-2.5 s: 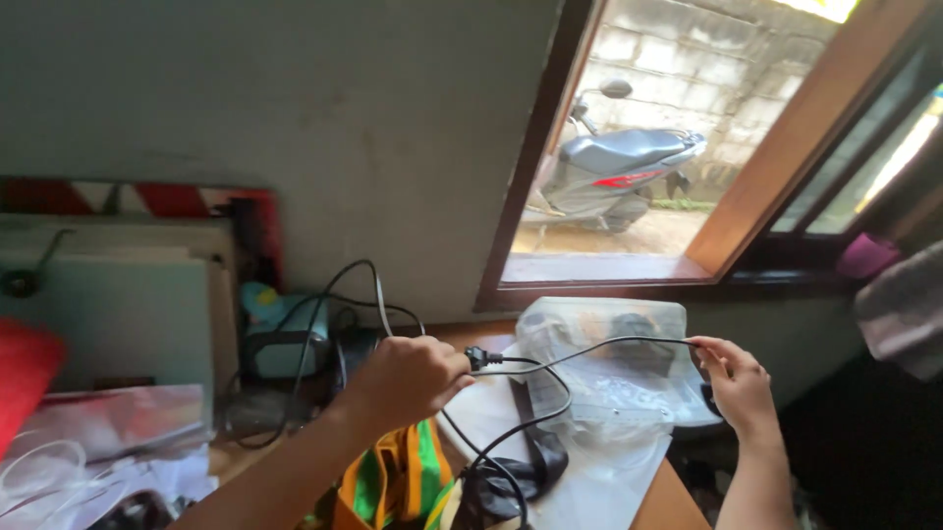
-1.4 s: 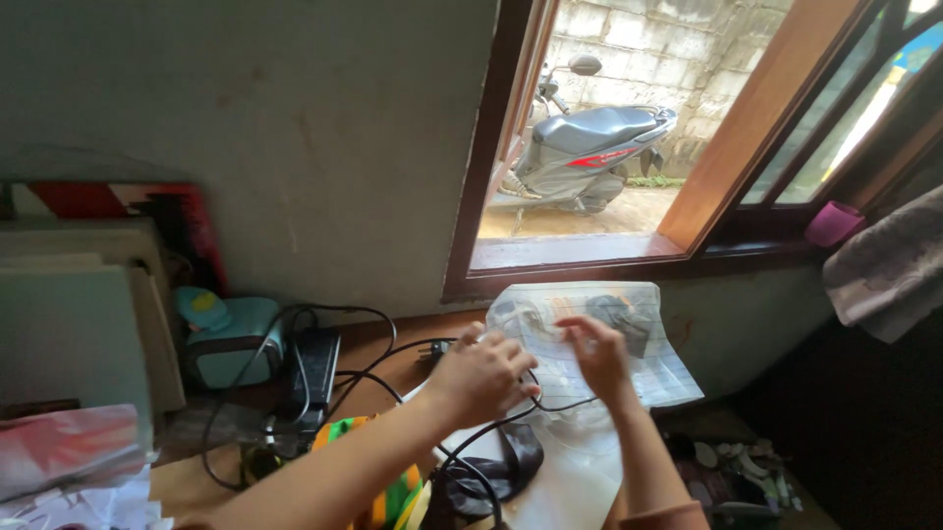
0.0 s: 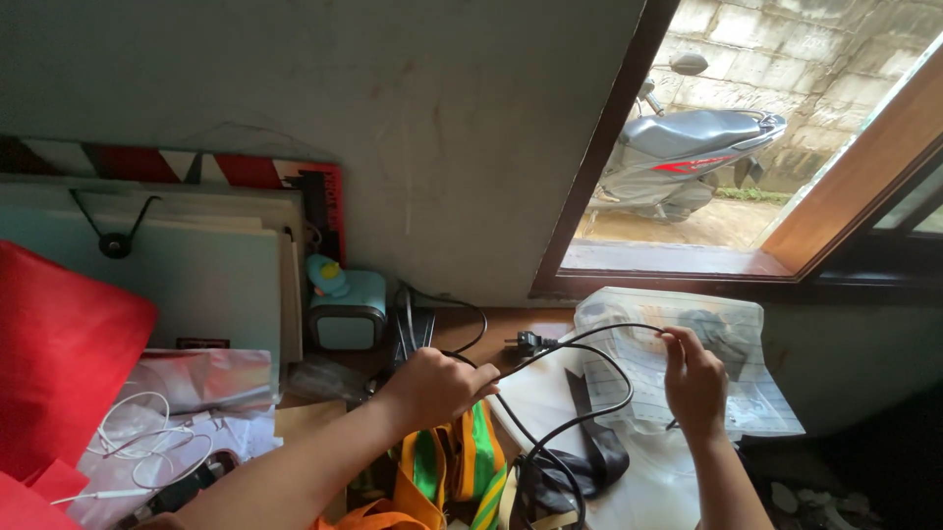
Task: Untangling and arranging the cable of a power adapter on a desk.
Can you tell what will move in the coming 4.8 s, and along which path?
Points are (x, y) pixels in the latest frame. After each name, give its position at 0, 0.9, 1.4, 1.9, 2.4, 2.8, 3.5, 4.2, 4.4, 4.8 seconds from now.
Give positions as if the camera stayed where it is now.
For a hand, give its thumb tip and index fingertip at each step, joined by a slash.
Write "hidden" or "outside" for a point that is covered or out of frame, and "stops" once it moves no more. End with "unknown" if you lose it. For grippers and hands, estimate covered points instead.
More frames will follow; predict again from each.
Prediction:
clear plastic pouch with printed sheet: (681, 358) (681, 358) (681, 358) (681, 358) (674, 357) (625, 346) (606, 362) stops
left hand: (497, 391)/(481, 381) (491, 395)/(479, 387) (501, 413)/(485, 403) (504, 440)/(497, 432) (504, 445)/(495, 433) (504, 449)/(496, 436) (507, 412)/(498, 400) (509, 418)/(507, 405) (506, 414)/(509, 403) (502, 410)/(512, 401)
right hand: (668, 335)/(662, 334) (758, 355)/(756, 363) (845, 404)/(838, 407) (772, 397)/(773, 397) (761, 407)/(797, 397) (718, 391)/(747, 373) (588, 350)/(581, 341) (573, 417)/(570, 416) (589, 400)/(584, 406) (620, 403)/(618, 410)

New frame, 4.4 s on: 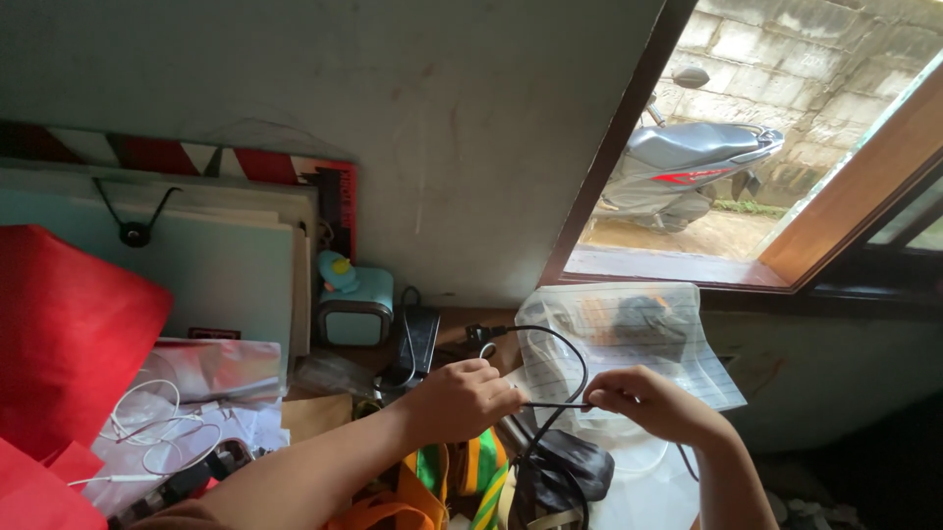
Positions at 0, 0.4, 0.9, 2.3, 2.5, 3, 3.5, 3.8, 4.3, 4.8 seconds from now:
black power adapter with cable: (415, 342) (414, 341) (419, 349) (466, 349) (492, 343) (503, 360) (557, 345) (593, 339) (560, 310) (505, 320)
left hand: (512, 412)/(516, 401) (508, 408)/(518, 399) (503, 402)/(505, 397) (468, 378)/(468, 312) (498, 380)/(489, 305) (506, 407)/(497, 319) (494, 354)/(498, 337) (481, 304)/(485, 296) (546, 346)/(521, 300) (492, 373)/(509, 341)
right hand: (593, 401)/(587, 406) (622, 405)/(620, 412) (641, 414)/(639, 422) (478, 385)/(475, 376) (505, 371)/(503, 365) (496, 371)/(494, 359) (567, 338)/(562, 324) (598, 327)/(597, 310) (569, 315)/(566, 294) (514, 332)/(531, 291)

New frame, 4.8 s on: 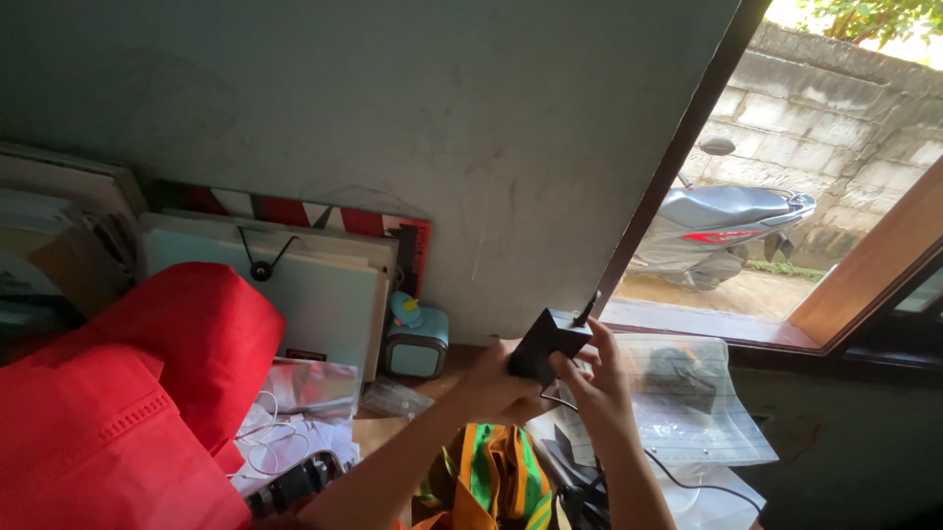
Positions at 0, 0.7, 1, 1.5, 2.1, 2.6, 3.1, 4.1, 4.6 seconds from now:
black power adapter with cable: (548, 347) (522, 323) (515, 324) (526, 337) (514, 333) (489, 344) (510, 371) (519, 343) (520, 341)
left hand: (537, 392)/(551, 366) (527, 351)/(515, 343) (524, 337)/(516, 325) (566, 357)/(512, 291) (546, 349)/(515, 286) (518, 353)/(512, 267) (532, 396)/(550, 333) (524, 328)/(480, 264) (530, 343)/(534, 334)
right hand: (556, 358)/(571, 323) (493, 408)/(490, 386) (509, 375)/(516, 338) (516, 388)/(536, 354) (508, 386)/(542, 347) (537, 377)/(537, 336) (494, 421)/(511, 397) (520, 396)/(548, 357) (521, 392)/(549, 359)

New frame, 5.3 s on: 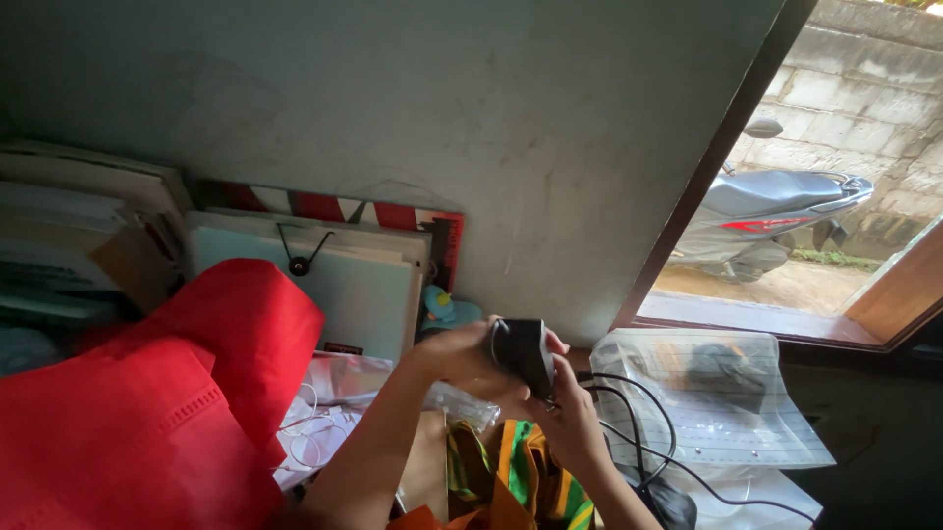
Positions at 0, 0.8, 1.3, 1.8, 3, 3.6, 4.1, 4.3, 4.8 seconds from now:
black power adapter with cable: (525, 355) (535, 361) (528, 352) (541, 357) (571, 349) (559, 367) (533, 339) (528, 335) (510, 321)
left hand: (524, 397)/(560, 354) (514, 371)/(534, 327) (551, 342)/(509, 310) (536, 312)/(493, 310) (517, 329)/(526, 302) (533, 348)/(539, 336) (529, 336)/(534, 309) (512, 323)/(533, 307) (484, 304)/(509, 296)
right hand: (525, 399)/(545, 351) (546, 414)/(540, 381) (536, 390)/(577, 329) (527, 386)/(565, 336) (576, 393)/(590, 335) (588, 363)/(587, 335) (602, 356)/(563, 386) (597, 372)/(571, 396) (612, 402)/(606, 395)

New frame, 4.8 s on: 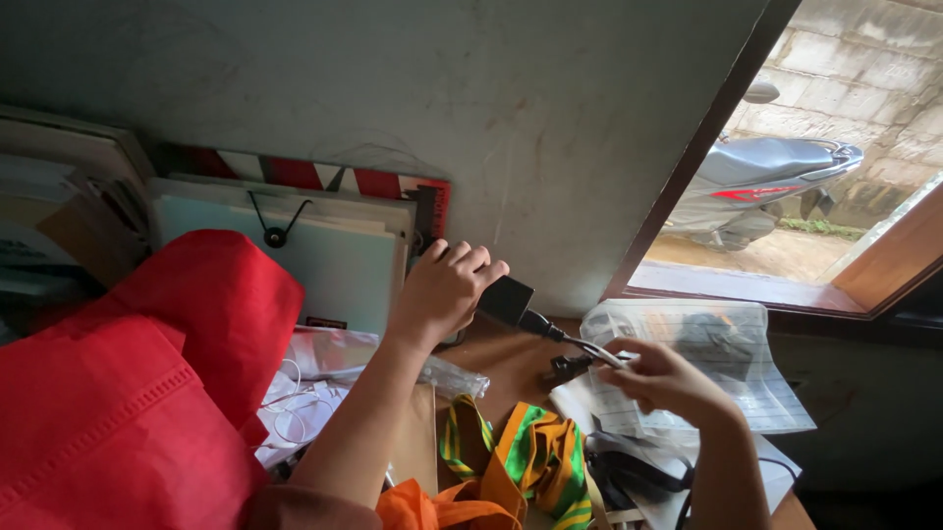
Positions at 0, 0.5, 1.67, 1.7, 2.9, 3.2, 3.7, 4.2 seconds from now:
black power adapter with cable: (498, 296) (494, 295) (580, 352) (582, 355) (595, 396) (588, 397) (595, 382) (585, 343)
left hand: (471, 278)/(497, 269) (462, 286)/(490, 270) (567, 353)/(572, 319) (566, 351)/(577, 323) (573, 392)/(589, 372) (574, 394)/(589, 368) (578, 367)/(597, 348) (592, 357)/(586, 309)
right hand: (601, 376)/(596, 369) (646, 354)/(645, 335) (751, 343)/(745, 335) (758, 344)/(752, 338) (810, 409)/(812, 404) (774, 431)/(780, 418) (860, 392)/(860, 390) (784, 387)/(792, 362)

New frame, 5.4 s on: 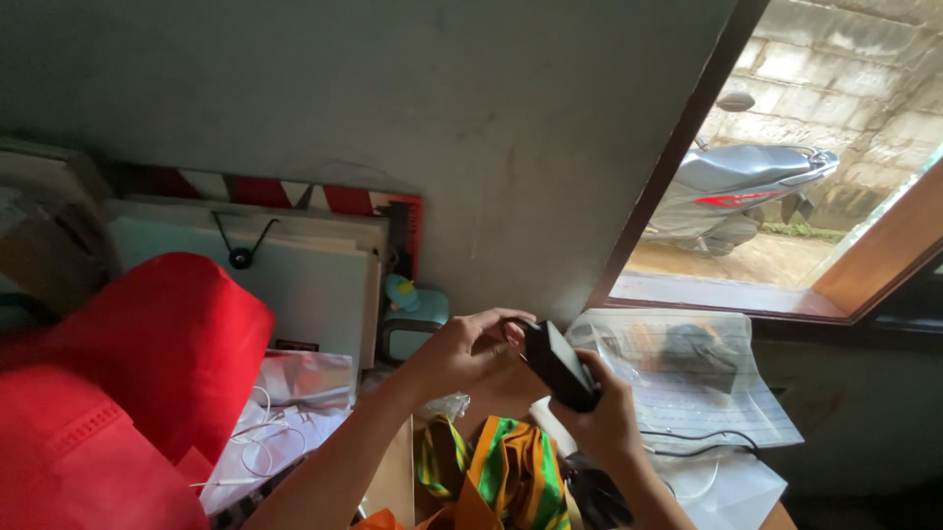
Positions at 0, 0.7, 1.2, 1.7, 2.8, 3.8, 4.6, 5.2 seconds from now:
black power adapter with cable: (558, 365) (562, 371) (547, 373) (529, 392) (459, 306) (491, 331) (520, 380) (525, 424)
left hand: (520, 352)/(532, 321) (505, 325)/(511, 315) (490, 344)/(502, 283) (517, 362)/(515, 355) (436, 330)/(432, 281) (449, 340)/(460, 323) (497, 365)/(497, 349) (504, 402)/(517, 389)
right hand: (553, 399)/(565, 355) (554, 404)/(573, 354) (542, 400)/(565, 363) (511, 411)/(553, 372) (580, 368)/(584, 352) (567, 431)/(577, 437) (533, 434)/(528, 420) (546, 423)/(562, 414)

